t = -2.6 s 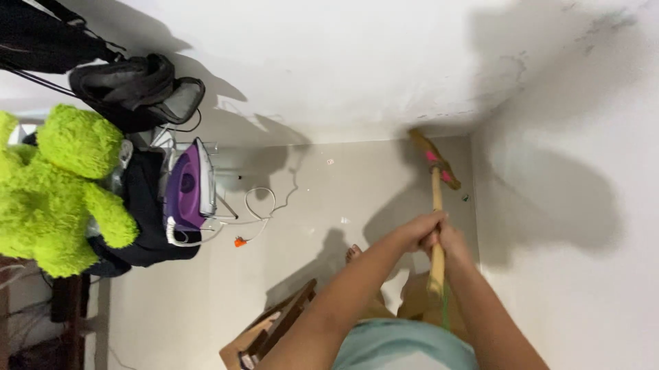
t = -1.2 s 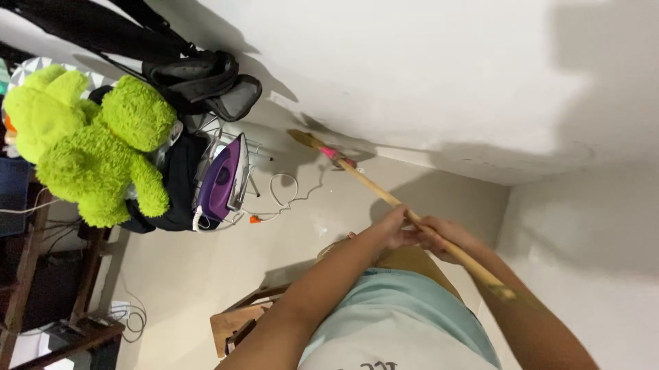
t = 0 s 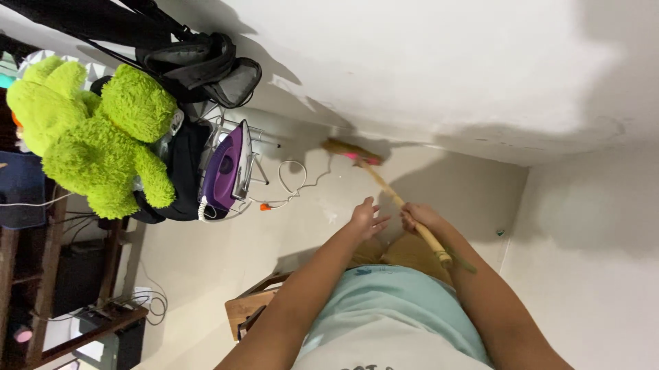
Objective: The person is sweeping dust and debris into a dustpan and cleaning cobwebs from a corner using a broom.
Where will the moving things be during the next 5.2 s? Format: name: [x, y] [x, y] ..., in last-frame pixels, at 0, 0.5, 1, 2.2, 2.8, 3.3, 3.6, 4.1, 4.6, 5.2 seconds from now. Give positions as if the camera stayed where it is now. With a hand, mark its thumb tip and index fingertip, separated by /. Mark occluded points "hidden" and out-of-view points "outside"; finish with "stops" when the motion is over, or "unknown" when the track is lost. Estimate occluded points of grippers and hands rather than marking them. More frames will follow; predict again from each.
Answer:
broom with bamboo handle: [389, 191] [489, 242] [433, 212] [517, 283] [476, 250] [487, 262] [440, 252] [476, 241] [400, 234] [381, 291]
left hand: [371, 198]/[378, 205] [383, 209]/[394, 217] [406, 224]/[415, 233] [455, 256]/[461, 266] [456, 250]/[456, 256] [441, 252]/[444, 258] [429, 254]/[430, 257] [423, 263]/[427, 264] [430, 263]/[432, 279] [381, 310]/[382, 316]
right hand: [403, 206]/[403, 215] [501, 284]/[497, 291] [425, 233]/[423, 242] [524, 335]/[516, 338] [498, 297]/[494, 304] [488, 279]/[492, 286] [476, 292]/[477, 303] [461, 261]/[464, 266] [430, 283]/[433, 296] [375, 314]/[374, 319]

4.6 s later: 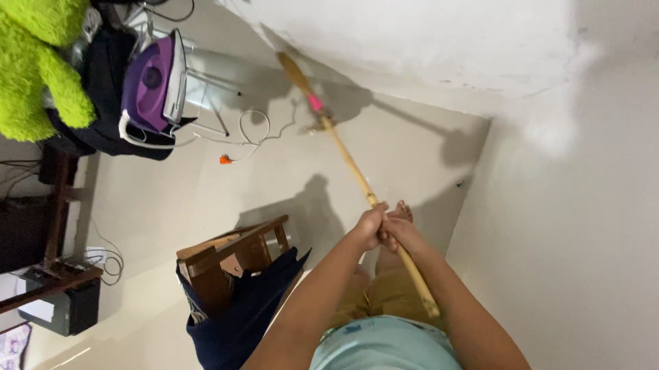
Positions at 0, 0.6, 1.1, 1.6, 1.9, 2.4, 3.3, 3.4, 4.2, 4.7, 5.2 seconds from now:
broom with bamboo handle: [355, 173] [339, 237] [395, 280] [307, 248] [343, 201] [376, 174] [345, 142] [314, 155] [290, 117] [297, 73] [268, 122]
left hand: [384, 201]/[385, 216] [338, 255]/[339, 262] [396, 317]/[399, 317] [315, 258]/[322, 260] [365, 234]/[378, 238] [376, 185]/[390, 192] [346, 153]/[358, 156] [330, 155]/[345, 159] [288, 116]/[306, 116] [287, 90]/[298, 89] [282, 121]/[293, 127]
right hand: [383, 221]/[385, 233] [332, 260]/[331, 265] [385, 322]/[382, 329] [321, 266]/[324, 272] [369, 247]/[370, 255] [383, 194]/[380, 197] [354, 165]/[353, 170] [338, 171]/[340, 178] [308, 125]/[312, 135] [325, 82]/[330, 78] [298, 106]/[301, 102]

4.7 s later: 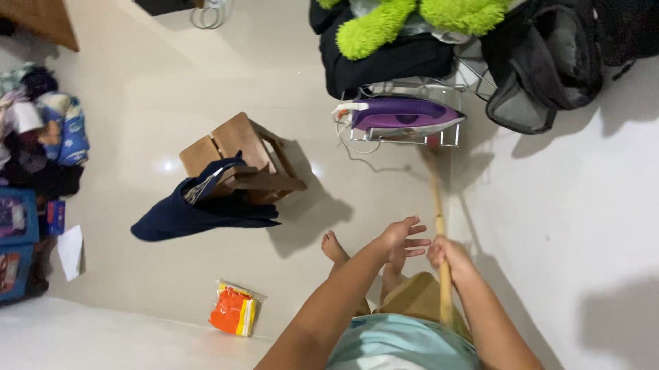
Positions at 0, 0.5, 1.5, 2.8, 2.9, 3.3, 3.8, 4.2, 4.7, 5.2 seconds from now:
broom with bamboo handle: [438, 211] [383, 194] [283, 199] [287, 199] [291, 201] [311, 207] [314, 220] [310, 242] [292, 219] [268, 234]
wooden chair: [242, 159] [242, 159] [226, 157] [246, 179] [248, 183] [260, 220] [294, 255] [297, 263] [294, 269] [306, 268]
navy blue cloth: [196, 209] [196, 209] [186, 209] [215, 237] [216, 246] [257, 287] [296, 330] [297, 332] [300, 337] [316, 346]
left hand: [416, 219]/[420, 221] [385, 216]/[383, 218] [223, 201]/[206, 175] [248, 227]/[255, 221] [252, 237]/[258, 229] [291, 265]/[294, 253] [328, 294]/[331, 288] [329, 295]/[334, 285] [352, 295]/[330, 281] [357, 286]/[354, 287]
right hand: [434, 241]/[439, 248] [404, 222]/[409, 225] [290, 224]/[297, 226] [296, 196]/[293, 204] [289, 204]/[292, 201] [301, 212]/[302, 222] [306, 225]/[306, 231] [312, 243]/[310, 247] [312, 225]/[316, 224] [293, 221]/[297, 221]

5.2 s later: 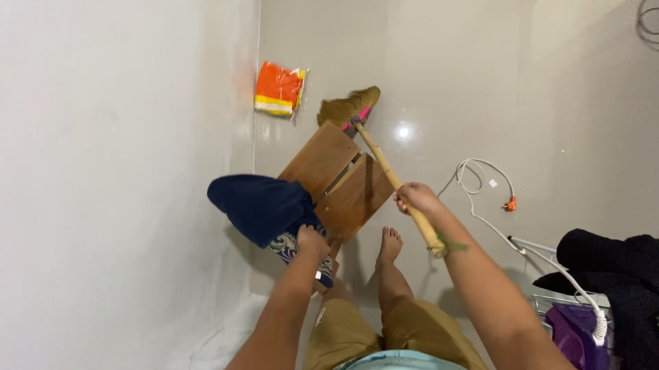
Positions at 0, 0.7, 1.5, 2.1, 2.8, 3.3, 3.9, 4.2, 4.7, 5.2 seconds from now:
broom with bamboo handle: [381, 161] [350, 171] [335, 193] [287, 188] [503, 106] [422, 8] [359, 8] [460, 49] [508, 136] [494, 220]
wooden chair: [336, 187] [326, 194] [303, 232] [373, 212] stops
navy blue cloth: [266, 211] [279, 208] [258, 249] [265, 266] stops
left hand: [326, 250]/[323, 242] [316, 256]/[310, 251] [318, 268]/[313, 265] [306, 179]/[310, 182] [466, 78]/[470, 84] [425, 41]/[424, 60] [363, 34]/[363, 47] [443, 68]/[433, 86] [467, 160]/[453, 163] [493, 206]/[477, 200]
right hand: [398, 191]/[397, 194] [355, 211]/[360, 200] [359, 232]/[360, 221] [309, 208]/[310, 205] [510, 135]/[512, 136] [415, 12]/[419, 21] [351, 39]/[351, 51] [428, 74]/[425, 75] [468, 146]/[456, 141] [471, 206]/[470, 197]

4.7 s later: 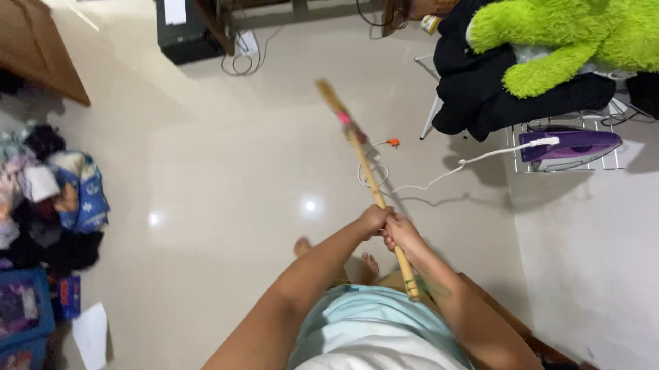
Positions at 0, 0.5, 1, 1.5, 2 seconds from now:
broom with bamboo handle: [372, 183] [439, 180] [409, 184] [422, 184] [424, 184]
left hand: [393, 208]/[395, 218] [433, 189]/[429, 200] [405, 203]/[396, 217] [425, 201]/[420, 212] [413, 202]/[413, 207]
right hand: [386, 215]/[384, 226] [424, 193]/[416, 194] [397, 224]/[392, 231] [413, 209]/[409, 216] [408, 206]/[400, 216]

